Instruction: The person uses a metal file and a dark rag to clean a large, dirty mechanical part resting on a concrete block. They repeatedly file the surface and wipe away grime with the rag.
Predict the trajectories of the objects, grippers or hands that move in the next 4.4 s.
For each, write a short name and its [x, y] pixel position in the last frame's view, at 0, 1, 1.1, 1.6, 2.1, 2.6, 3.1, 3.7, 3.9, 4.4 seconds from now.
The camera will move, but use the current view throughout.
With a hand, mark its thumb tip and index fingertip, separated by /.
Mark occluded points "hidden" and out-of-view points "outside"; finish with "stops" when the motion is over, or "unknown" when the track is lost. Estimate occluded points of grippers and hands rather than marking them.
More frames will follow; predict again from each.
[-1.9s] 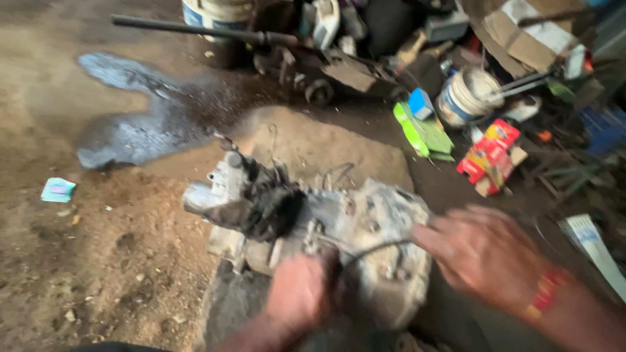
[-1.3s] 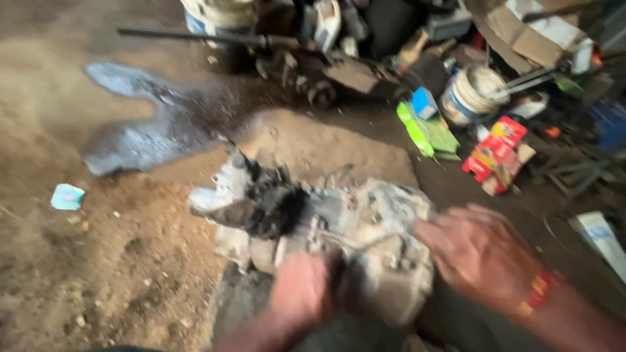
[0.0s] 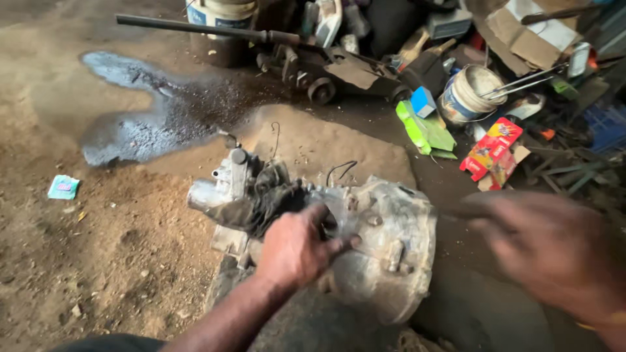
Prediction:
long flat metal file: [479, 211] [524, 139] [510, 129] [482, 133] [492, 138] [496, 140] [519, 138] [489, 103] [491, 98] [489, 93]
left hand: [350, 242]/[328, 224] [344, 253]/[331, 227] [344, 254]/[330, 226] [346, 259]/[349, 226] [348, 260]/[355, 225] [343, 262]/[350, 230] [347, 261]/[353, 224] [348, 262]/[354, 225] [344, 258]/[350, 227] [343, 257]/[350, 225]
right hand: [485, 233]/[478, 208] [484, 127]/[459, 173] [487, 117]/[457, 171] [426, 138]/[417, 171] [446, 141]/[437, 174] [449, 141]/[430, 178] [472, 130]/[450, 178] [450, 125]/[438, 167] [478, 98]/[457, 164] [472, 94]/[458, 162]

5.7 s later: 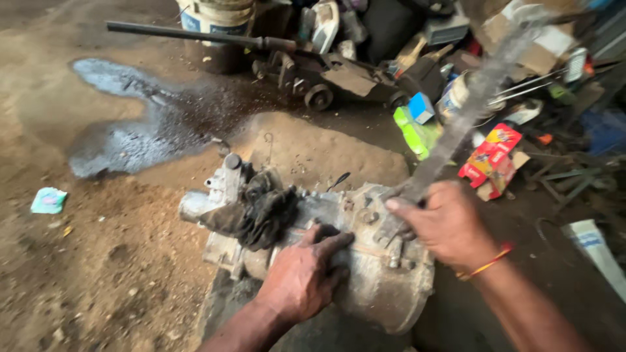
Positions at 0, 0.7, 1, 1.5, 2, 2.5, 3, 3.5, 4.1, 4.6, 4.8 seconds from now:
long flat metal file: [462, 122] [484, 145] [497, 160] [495, 221] [467, 268] [470, 268] [448, 282] [477, 267] [468, 280] [469, 284] [451, 280]
left hand: [342, 276]/[349, 237] [344, 276]/[349, 237] [347, 274]/[354, 236] [338, 261]/[337, 238] [336, 260]/[334, 236] [331, 255]/[328, 237] [332, 251]/[329, 237] [333, 253]/[329, 238] [331, 250]/[326, 238] [330, 246]/[325, 237] [332, 244]/[329, 235]
right hand: [395, 207]/[429, 219] [387, 221]/[417, 229] [381, 225]/[418, 239] [392, 238]/[381, 229] [368, 244]/[363, 235] [386, 234]/[385, 228] [381, 256]/[376, 253] [382, 236]/[380, 233] [378, 240]/[373, 234] [390, 243]/[386, 230] [378, 250]/[377, 239]

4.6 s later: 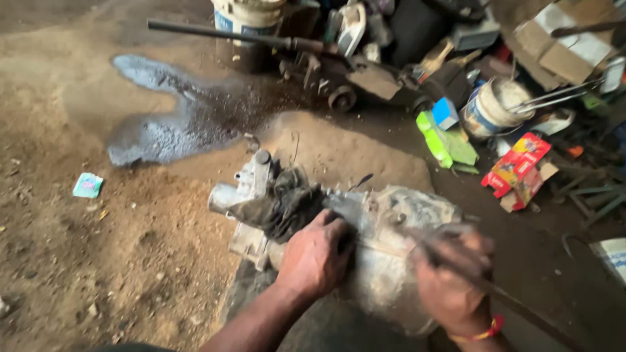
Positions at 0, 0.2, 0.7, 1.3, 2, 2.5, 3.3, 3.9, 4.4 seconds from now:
long flat metal file: [494, 291] [476, 286] [491, 297] [517, 268] [529, 245] [518, 245] [557, 237] [491, 283] [462, 291]
right hand: [413, 245]/[410, 232] [402, 251]/[401, 240] [401, 250]/[403, 239] [404, 246]/[402, 242] [398, 231]/[399, 225] [398, 231]/[396, 225] [428, 230]/[430, 225] [402, 243]/[403, 245] [396, 259]/[396, 252]

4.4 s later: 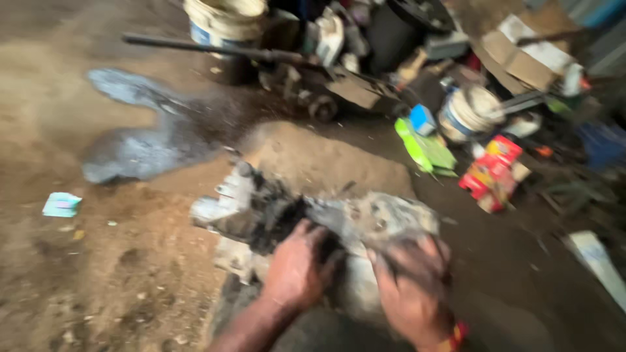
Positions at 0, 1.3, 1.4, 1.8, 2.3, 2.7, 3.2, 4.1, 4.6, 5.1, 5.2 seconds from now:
long flat metal file: [440, 288] [352, 244] [359, 246] [359, 243] [360, 244] [365, 252] [363, 244] [363, 239] [357, 252] stops
left hand: [342, 254]/[333, 235] [348, 274]/[339, 226] [351, 289]/[352, 234] [359, 252]/[356, 247] [354, 258]/[356, 253] [356, 263]/[357, 260] [365, 257]/[358, 258] [361, 262]/[351, 262] [352, 266]/[350, 264] [355, 259]/[345, 265] [353, 273]/[347, 267]
right hand: [377, 262]/[376, 254] [415, 236]/[433, 213] [412, 231]/[428, 211] [403, 237]/[419, 217] [401, 233]/[414, 221] [401, 229]/[413, 216] [398, 235]/[409, 221] [397, 232]/[409, 216] [400, 230]/[412, 216] [397, 237]/[414, 226] [399, 233]/[414, 219]

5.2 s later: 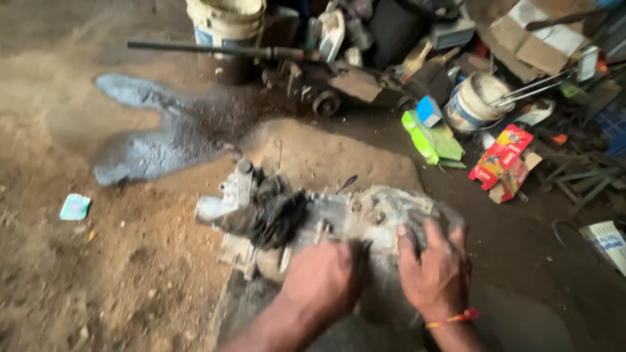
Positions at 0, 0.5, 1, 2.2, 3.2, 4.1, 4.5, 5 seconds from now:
long flat metal file: [360, 249] [365, 235] [361, 242] [353, 248] [357, 228] hidden hidden [365, 209]
left hand: [355, 272]/[349, 266] [358, 250]/[349, 253] [359, 259]/[355, 260] [357, 261]/[348, 262] [357, 242]/[350, 249] [355, 250]/[346, 257] [357, 242]/[348, 249] [365, 226]/[354, 233]

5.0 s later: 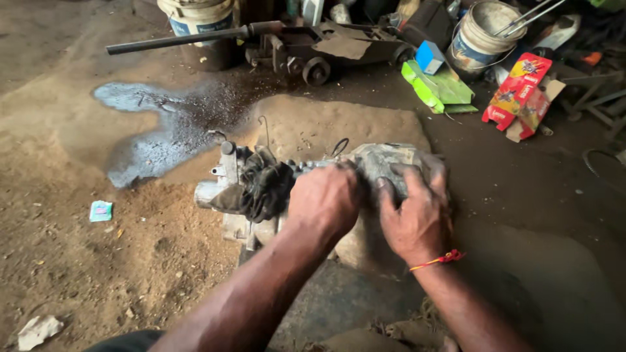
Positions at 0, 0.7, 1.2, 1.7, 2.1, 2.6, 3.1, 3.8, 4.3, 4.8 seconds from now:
long flat metal file: [350, 172] [351, 172] [346, 178] [271, 205] [270, 194] [253, 197] [267, 243] [248, 230] [258, 210] [235, 243]
left hand: [351, 189]/[344, 198] [345, 185]/[341, 188] [334, 190]/[343, 187] [331, 175]/[353, 168] [345, 171]/[338, 187] [326, 170]/[328, 174] [328, 205]/[348, 169] [321, 198]/[344, 182] [324, 188]/[350, 162] [313, 197]/[331, 183]

